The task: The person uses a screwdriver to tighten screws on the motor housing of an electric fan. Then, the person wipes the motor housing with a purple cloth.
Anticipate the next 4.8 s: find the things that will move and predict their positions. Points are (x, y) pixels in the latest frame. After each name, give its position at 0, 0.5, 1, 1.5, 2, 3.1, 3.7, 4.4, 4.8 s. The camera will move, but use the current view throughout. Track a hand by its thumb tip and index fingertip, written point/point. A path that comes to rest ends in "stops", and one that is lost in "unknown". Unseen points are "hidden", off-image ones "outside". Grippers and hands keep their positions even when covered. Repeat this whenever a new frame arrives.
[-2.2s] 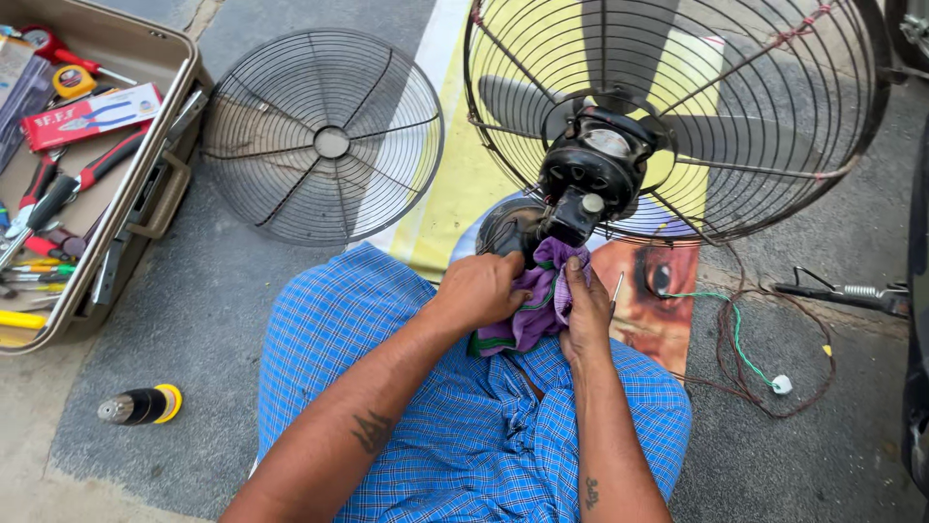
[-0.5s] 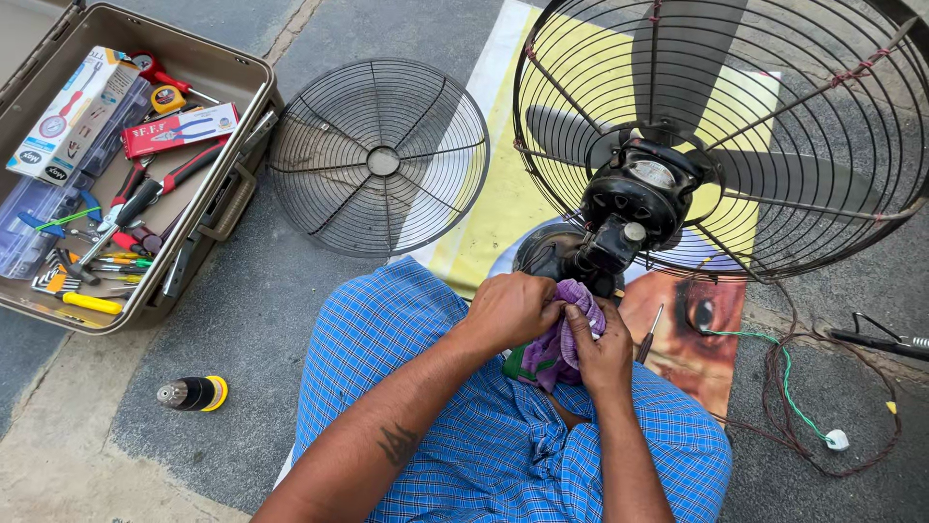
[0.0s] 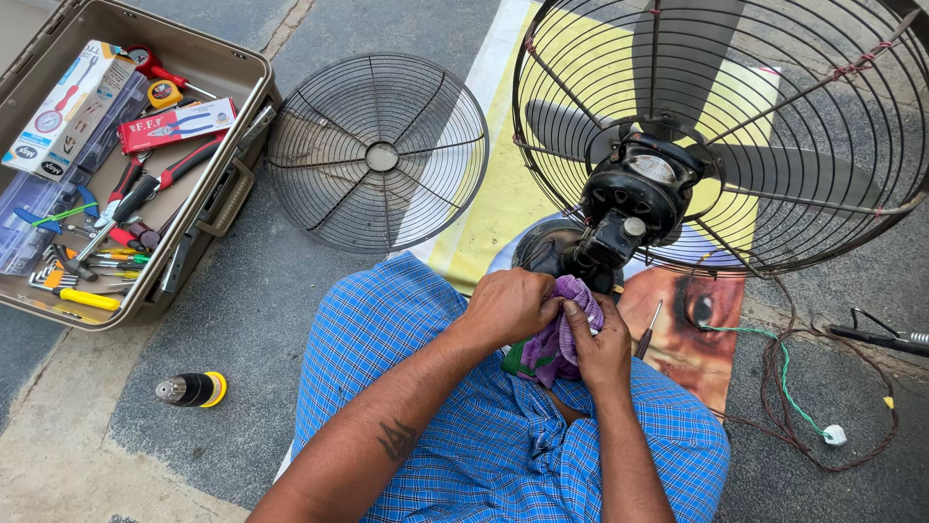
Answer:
purple cloth with green trim: (560, 331) (561, 330) (558, 326) (558, 328) (557, 330) (694, 302) (670, 207) (679, 212) (667, 206)
left hand: (558, 305)/(539, 304) (557, 303)/(540, 303) (559, 303)/(541, 301) (559, 303)/(540, 301) (559, 302)/(542, 301) (626, 270)/(598, 212) (645, 261)/(603, 222) stops

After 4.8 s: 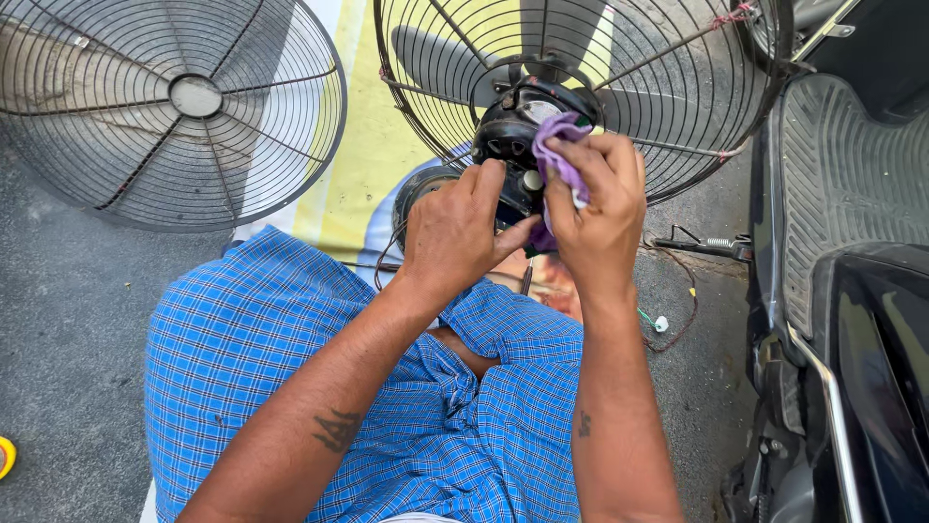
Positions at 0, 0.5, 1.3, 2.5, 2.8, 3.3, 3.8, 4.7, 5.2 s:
purple cloth with green trim: (559, 163) (553, 164) (563, 172) (510, 256) (502, 261) (509, 261) (548, 121) (499, 272) (490, 274)
right hand: (553, 170)/(554, 144) (558, 165)/(561, 133) (572, 180)/(578, 145) (539, 238)/(541, 231) (534, 237)/(535, 229) (545, 235)/(546, 225) (538, 148)/(544, 112) (536, 230)/(534, 221) (517, 232)/(514, 229)

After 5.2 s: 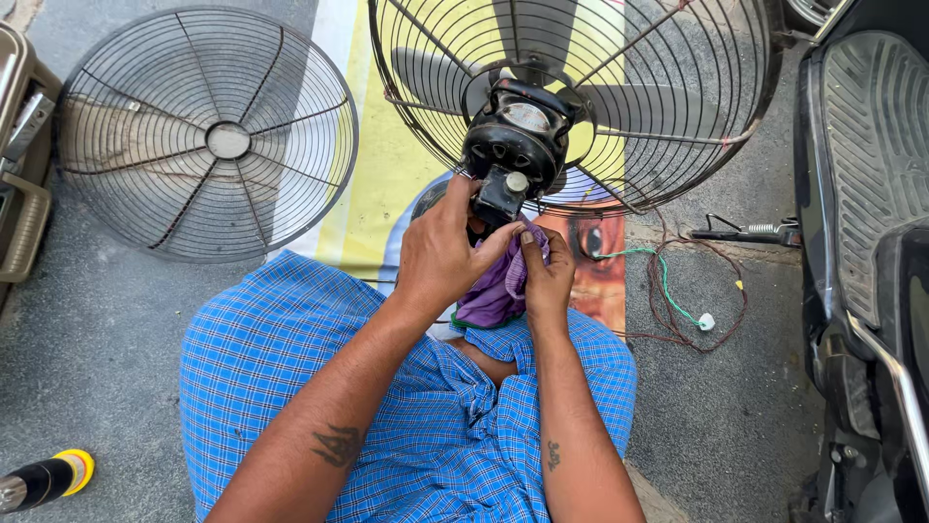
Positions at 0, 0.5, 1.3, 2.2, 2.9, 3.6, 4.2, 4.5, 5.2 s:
purple cloth with green trim: (502, 279) (500, 276) (498, 277) (500, 276) (523, 260) (506, 112) (551, 228) (537, 120) (565, 220)
left hand: (520, 227)/(480, 186) (517, 228)/(479, 186) (515, 230)/(481, 187) (516, 230)/(485, 189) (519, 230)/(488, 173) (515, 234)/(499, 177) (518, 237)/(509, 170) stops
right hand: (526, 234)/(524, 231) (524, 232)/(521, 229) (522, 232)/(520, 227) (523, 232)/(520, 228) (560, 219)/(562, 214) (489, 153)/(497, 118) (566, 187)/(579, 171) (531, 144)/(533, 105) (585, 175)/(590, 149)

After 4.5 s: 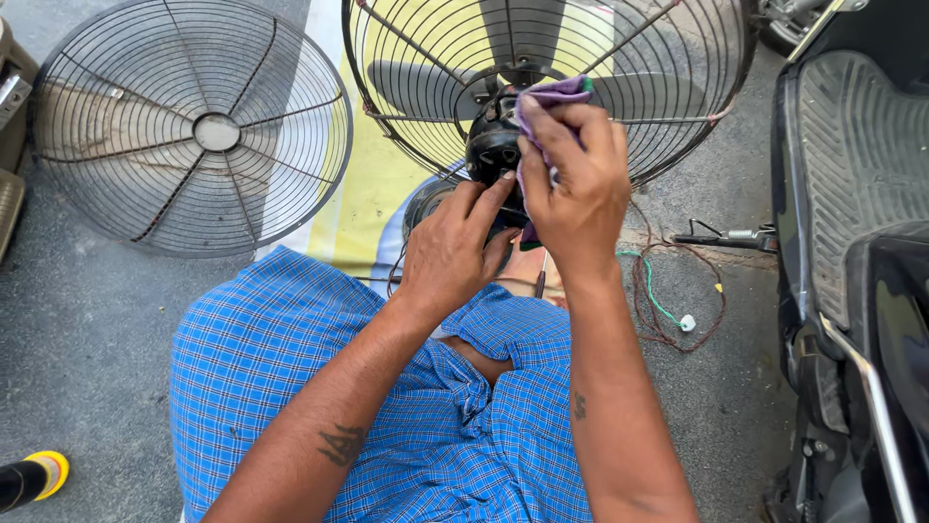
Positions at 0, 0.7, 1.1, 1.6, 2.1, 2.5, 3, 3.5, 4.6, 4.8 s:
purple cloth with green trim: (537, 123) (561, 222) (498, 177) (321, 149) (415, 134) (449, 109) (450, 122) (474, 93) (445, 162) (475, 179)
black electric table fan: (517, 131) (521, 130) (526, 130) (526, 130) (553, 127) (551, 128) (543, 133) (554, 132) (528, 130) (534, 131)
left hand: (516, 237)/(507, 174) (512, 235)/(508, 172) (481, 207)/(486, 174) (277, 120)/(267, 101) (456, 169)/(447, 133) (467, 167)/(470, 123) (467, 172)/(464, 133) (487, 141)/(489, 91) (477, 213)/(471, 174) (488, 227)/(493, 192)
right hand: (530, 147)/(534, 109) (581, 178)/(586, 153) (517, 186)/(512, 157) (582, 241)/(572, 227) (508, 215)/(514, 200) (498, 223)/(501, 213) (495, 224)/(497, 217) stops

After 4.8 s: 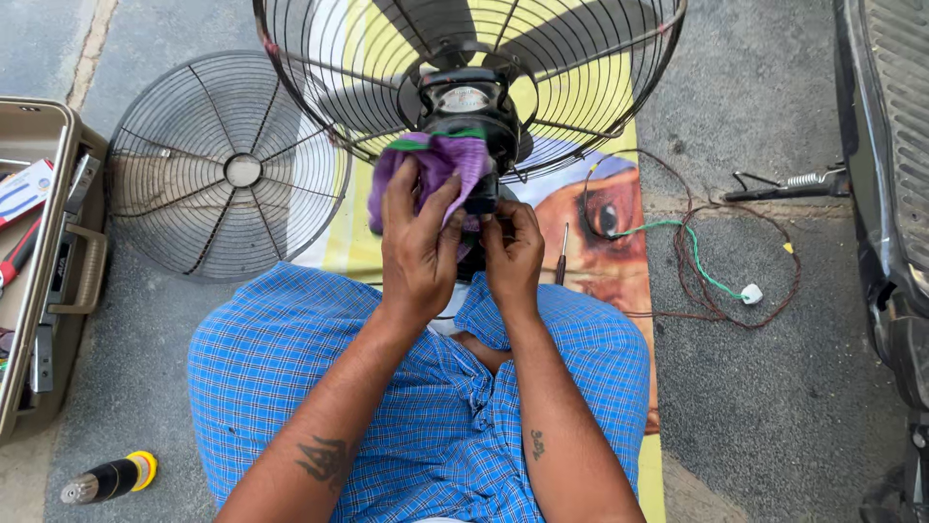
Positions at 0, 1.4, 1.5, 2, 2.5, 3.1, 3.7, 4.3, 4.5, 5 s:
purple cloth with green trim: (433, 171) (532, 251) (540, 244) (528, 228) (495, 246) (530, 232) (509, 187) (506, 162) (502, 204) (493, 216)
black electric table fan: (467, 112) (464, 113) (460, 112) (440, 99) (429, 100) (434, 102) (430, 105) (430, 102) (434, 105) (441, 105)
left hand: (456, 218)/(453, 181) (498, 210)/(464, 168) (509, 206)/(471, 160) (480, 200)/(449, 159) (472, 191)/(436, 155) (479, 196)/(442, 158) stops
right hand: (486, 216)/(488, 212) (601, 218)/(579, 205) (605, 223)/(580, 199) (583, 216)/(558, 193) (532, 216)/(510, 205) (594, 211)/(567, 188) (501, 192)/(503, 182) (497, 158)/(505, 145) (494, 214)/(494, 197) (492, 216)/(496, 203)

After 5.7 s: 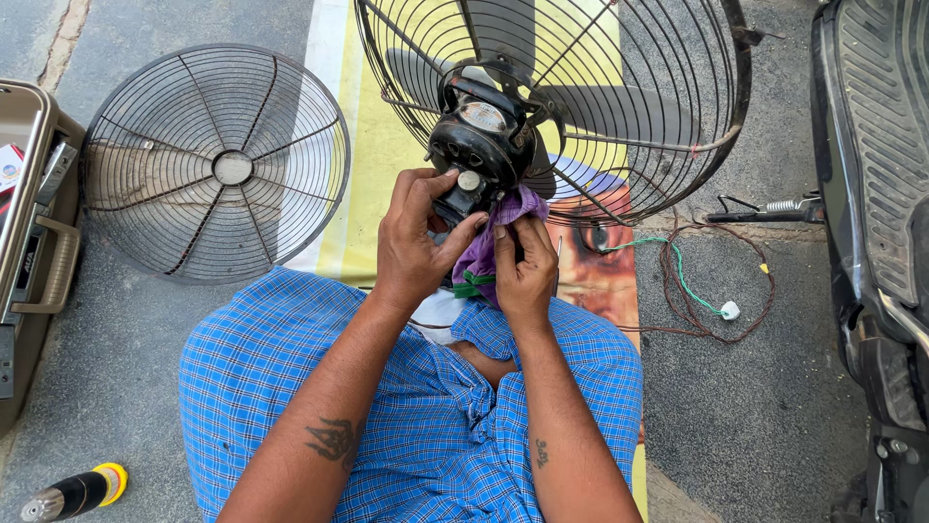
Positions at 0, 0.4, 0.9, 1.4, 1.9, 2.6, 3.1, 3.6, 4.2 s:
purple cloth with green trim: (493, 232) (506, 217) (512, 210) (513, 204) (516, 198) (513, 200) (516, 200) (512, 194) (507, 197)
right hand: (500, 228)/(502, 210) (497, 229)/(503, 205) (506, 216)/(510, 189) (514, 203)/(518, 182) (520, 191)/(525, 164) (527, 172)/(536, 147) (526, 177)/(535, 155) (515, 131)/(529, 134) (510, 119)/(530, 128)

